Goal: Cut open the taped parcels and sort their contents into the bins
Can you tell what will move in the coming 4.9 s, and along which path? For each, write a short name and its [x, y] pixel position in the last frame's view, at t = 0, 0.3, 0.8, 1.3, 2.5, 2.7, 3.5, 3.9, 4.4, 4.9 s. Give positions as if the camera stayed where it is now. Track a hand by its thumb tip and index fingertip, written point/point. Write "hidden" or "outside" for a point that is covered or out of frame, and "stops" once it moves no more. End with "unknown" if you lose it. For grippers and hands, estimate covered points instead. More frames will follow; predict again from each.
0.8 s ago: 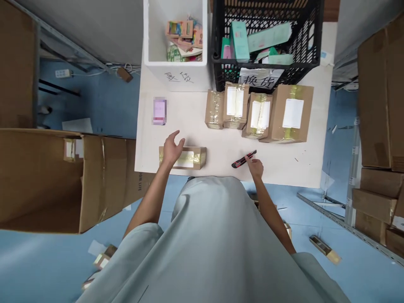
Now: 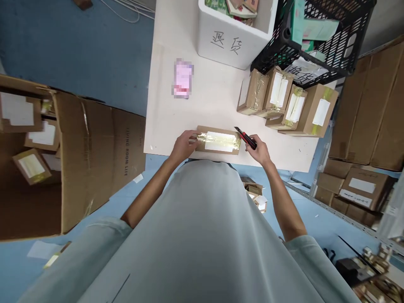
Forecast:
small taped cardboard parcel: [218, 141] [217, 142] [216, 142] [217, 142] [226, 142] [226, 142] [226, 143] [243, 141] [228, 138] [228, 138]
red and black utility knife: [247, 139] [215, 142] [212, 141] [212, 141] [253, 148] [252, 148] [252, 149] [265, 150] [238, 148] [222, 150]
left hand: [200, 142]/[201, 135] [199, 142]/[201, 135] [199, 143]/[202, 135] [199, 142]/[201, 135] [233, 148]/[229, 131] [232, 148]/[228, 131] [235, 157]/[245, 132] [235, 155]/[245, 120] [219, 133]/[218, 125] [219, 130]/[217, 127]
right hand: [245, 144]/[246, 140] [218, 144]/[218, 140] [213, 143]/[214, 140] [224, 145]/[216, 140] [267, 157]/[256, 147] [266, 156]/[255, 147] [253, 150]/[248, 150] [265, 151]/[259, 150] [237, 152]/[236, 145] [221, 155]/[222, 142]

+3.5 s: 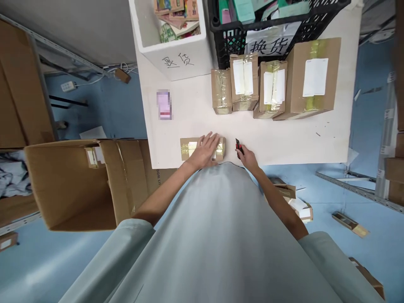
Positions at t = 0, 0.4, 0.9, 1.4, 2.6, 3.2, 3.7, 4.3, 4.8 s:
small taped cardboard parcel: [202, 149] [206, 145] [189, 146] [191, 146] [191, 146] [193, 143] [192, 142] [193, 142] [194, 140]
red and black utility knife: [239, 148] [240, 149] [203, 153] [187, 159] [185, 162] [218, 151] [212, 144] stops
left hand: [216, 161]/[218, 134] [204, 160]/[194, 125] [176, 144]/[181, 136] [181, 140]/[182, 138] [180, 140]/[181, 139] [206, 145]/[211, 138] stops
right hand: [237, 149]/[236, 150] [234, 150]/[235, 149] [198, 158]/[204, 150] [184, 163]/[188, 150] [189, 178]/[191, 164] [217, 156]/[221, 142] [212, 149]/[216, 135] [216, 160]/[214, 137] [217, 160]/[216, 139]

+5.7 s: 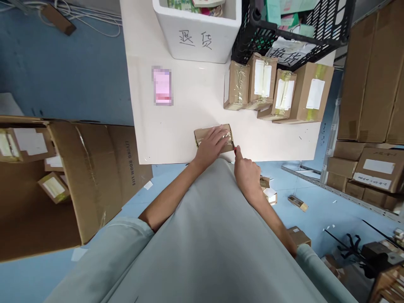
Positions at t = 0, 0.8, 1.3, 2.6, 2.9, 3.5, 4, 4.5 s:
small taped cardboard parcel: [213, 139] [181, 145] [202, 141] [204, 141] [213, 144] [217, 142] [219, 140] [232, 131]
red and black utility knife: [235, 149] [221, 142] [228, 135] [201, 142] [221, 145] [245, 144] [241, 145] [263, 138]
left hand: [226, 141]/[231, 137] [171, 155]/[166, 142] [185, 147]/[185, 136] [187, 145]/[187, 137] [194, 145]/[196, 138] [205, 144]/[204, 133] [232, 153]/[241, 128] [227, 149]/[218, 115]
right hand: [240, 160]/[239, 143] [216, 138]/[219, 141] [227, 139]/[228, 138] [210, 145]/[208, 143] [232, 148]/[228, 145] [248, 145]/[245, 144] [242, 146]/[238, 144] [261, 139]/[256, 138]

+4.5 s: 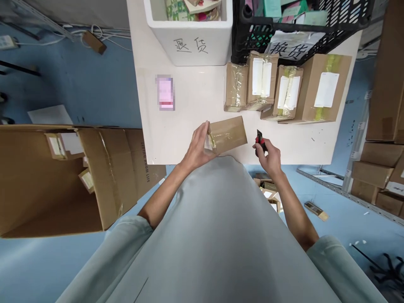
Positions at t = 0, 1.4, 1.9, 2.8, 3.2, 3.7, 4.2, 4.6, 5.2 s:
small taped cardboard parcel: [225, 136] [213, 139] [214, 139] [214, 136] [216, 139] [217, 139] [205, 143] [193, 142] [220, 138]
red and black utility knife: [259, 142] [187, 155] [193, 168] [231, 141] [234, 149] [237, 159] [252, 136] stops
left hand: [221, 153]/[209, 120] [199, 131]/[202, 130] [198, 132]/[201, 130] [229, 139]/[233, 138] [229, 141]/[235, 139] [228, 142]/[234, 140] [209, 153]/[209, 142] [180, 156]/[172, 147] [202, 141]/[199, 140]
right hand: [255, 144]/[253, 142] [203, 161]/[208, 147] [208, 170]/[211, 155] [236, 151]/[239, 132] [239, 157]/[237, 133] [244, 170]/[244, 152] [252, 144]/[256, 132] [218, 135]/[216, 134] unknown

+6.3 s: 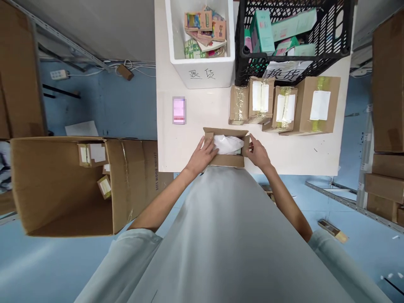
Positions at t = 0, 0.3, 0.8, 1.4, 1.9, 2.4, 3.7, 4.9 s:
translucent white air cushion: [227, 144] [227, 144] [231, 146] [216, 142] [214, 132] [216, 107] stops
green and pink product box: hidden hidden hidden [229, 148] [229, 148] [229, 148] [232, 146] [235, 128]
left hand: [210, 154]/[219, 152] [203, 155]/[207, 148] [225, 154]/[232, 141] [224, 147]/[226, 149] [204, 126]/[208, 122] [213, 109]/[218, 106] [219, 149]/[225, 140] [216, 100]/[225, 74]
right hand: [245, 149]/[249, 134] [247, 152]/[243, 145] [233, 159]/[233, 133] [233, 158]/[234, 130] [234, 158]/[234, 131] [235, 161]/[233, 134] [237, 154]/[237, 135] [251, 149]/[246, 141]

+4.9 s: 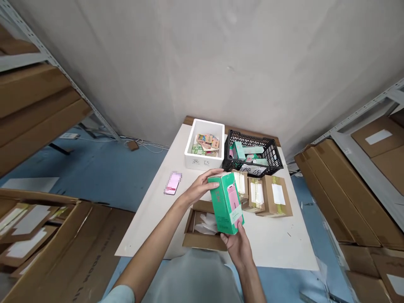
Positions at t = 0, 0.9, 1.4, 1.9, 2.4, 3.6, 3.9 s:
green and pink product box: [226, 203] [231, 194] [230, 193] [226, 196] [227, 195] [239, 147] [239, 147]
left hand: [220, 185]/[224, 172] [230, 172]/[225, 170] [227, 168]/[225, 167] [235, 178]/[229, 171] [236, 175]/[231, 171] [209, 177]/[208, 171] [196, 196]/[191, 180]
right hand: [238, 220]/[233, 215] [229, 218]/[237, 205] [244, 212]/[236, 209] [240, 213]/[234, 204] unknown

